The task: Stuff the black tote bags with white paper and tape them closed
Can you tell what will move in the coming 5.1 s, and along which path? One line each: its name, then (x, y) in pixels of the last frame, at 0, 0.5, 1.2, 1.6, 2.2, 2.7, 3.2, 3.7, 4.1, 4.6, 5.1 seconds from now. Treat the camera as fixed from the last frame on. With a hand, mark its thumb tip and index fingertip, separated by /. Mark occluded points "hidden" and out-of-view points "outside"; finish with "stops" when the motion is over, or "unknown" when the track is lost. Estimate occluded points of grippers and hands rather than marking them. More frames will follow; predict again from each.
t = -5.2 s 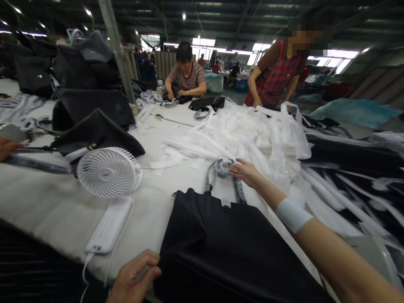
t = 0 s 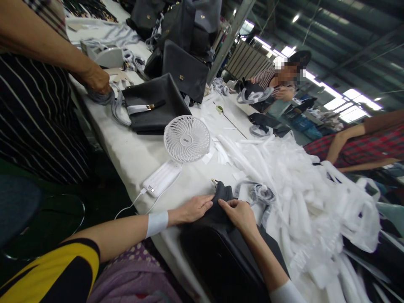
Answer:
black tote bag: (224, 251) (228, 243) (233, 231) (239, 232) (231, 236) (223, 237) (221, 244) (218, 242) (218, 241) (216, 243) (220, 281)
left hand: (214, 202)/(223, 198) (219, 205)/(222, 200) (213, 245)/(208, 237) (233, 238)/(219, 210) (205, 224)/(208, 220) (224, 201)/(212, 208) (223, 210)/(218, 208) (216, 222)/(209, 218) (207, 223)/(203, 220) (218, 209)/(206, 211) (217, 217)/(204, 216)
right hand: (221, 199)/(224, 209) (230, 184)/(231, 189) (246, 186)/(242, 190) (244, 204)/(236, 199) (253, 202)/(253, 203) (244, 223)/(229, 224) (244, 224)/(228, 220) (217, 211)/(218, 206) (223, 200)/(225, 198) (216, 189)/(216, 191) (319, 302)/outside

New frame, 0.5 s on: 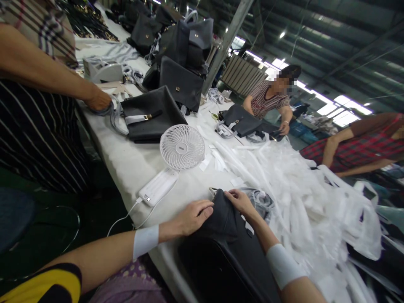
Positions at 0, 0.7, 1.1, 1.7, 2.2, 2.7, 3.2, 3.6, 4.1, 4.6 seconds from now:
black tote bag: (226, 252) (230, 239) (236, 240) (227, 245) (220, 246) (219, 254) (215, 251) (215, 250) (214, 253) (219, 295)
left hand: (215, 212)/(218, 206) (208, 254)/(203, 245) (228, 246)/(215, 217) (201, 232)/(203, 228) (219, 208)/(208, 215) (219, 217)/(215, 215) (212, 230)/(206, 226) (204, 231)/(199, 228) (215, 216)/(203, 219) (214, 225)/(202, 224)
right hand: (226, 191)/(227, 195) (242, 192)/(238, 196) (241, 210)/(233, 206) (249, 208)/(250, 209) (241, 230)/(226, 232) (241, 231)/(224, 228) (214, 218)/(215, 213) (220, 207)/(222, 205) (213, 196)/(212, 198) outside

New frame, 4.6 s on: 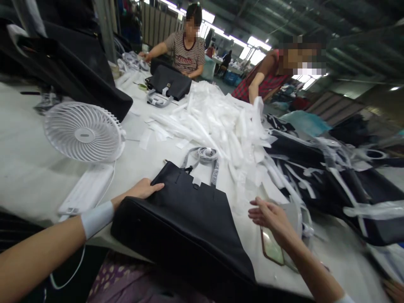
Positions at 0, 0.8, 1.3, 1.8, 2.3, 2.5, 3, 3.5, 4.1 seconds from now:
black tote bag: (186, 231) (194, 215) (193, 212) (193, 214) (193, 219) (193, 219) (194, 219) (192, 217) (187, 211)
left hand: (166, 186)/(157, 193) (169, 187)/(164, 190) (167, 164)/(163, 159) (168, 168)/(162, 159) (160, 187)/(159, 169) (151, 193)/(155, 178) (152, 202)/(155, 191) (156, 199)/(150, 202) (153, 198)/(147, 197)
right hand: (250, 194)/(246, 201) (223, 193)/(221, 191) (220, 183)/(223, 192) (254, 218)/(238, 206) (234, 223)/(231, 218) (233, 222)/(230, 216) (231, 218)/(228, 214) (228, 212)/(224, 213) (215, 206)/(222, 195)

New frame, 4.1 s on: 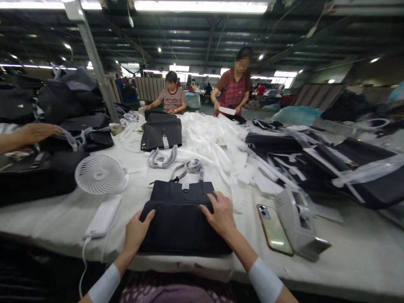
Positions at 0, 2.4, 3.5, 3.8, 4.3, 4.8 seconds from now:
black tote bag: (182, 217) (190, 218) (177, 216) (183, 214) (186, 213) (187, 212)
long white wrapping strip: hidden hidden (166, 262) (168, 260) (141, 210) (133, 206)
left hand: (153, 211)/(150, 214) (190, 216)/(183, 197) (193, 214)/(182, 205) (191, 209)/(183, 202) (133, 216)/(145, 203) (131, 206)/(135, 205)

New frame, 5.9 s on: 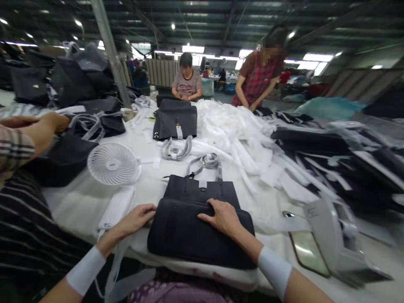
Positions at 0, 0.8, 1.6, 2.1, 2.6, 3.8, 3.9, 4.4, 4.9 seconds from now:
black tote bag: (199, 223) (203, 226) (200, 228) (200, 229) (202, 227) (204, 223) (207, 226) (206, 225) (205, 230)
long white wrapping strip: (121, 248) (283, 226) (312, 243) (321, 252) (283, 219) (115, 248) (99, 251) (281, 187) (214, 213)
left hand: (161, 211)/(163, 215) (203, 212)/(192, 206) (203, 210)/(190, 208) stops
right hand: (200, 214)/(209, 205) (226, 203)/(223, 204) (256, 224)/(258, 235) (260, 227)/(265, 238) (277, 202)/(281, 215) unknown

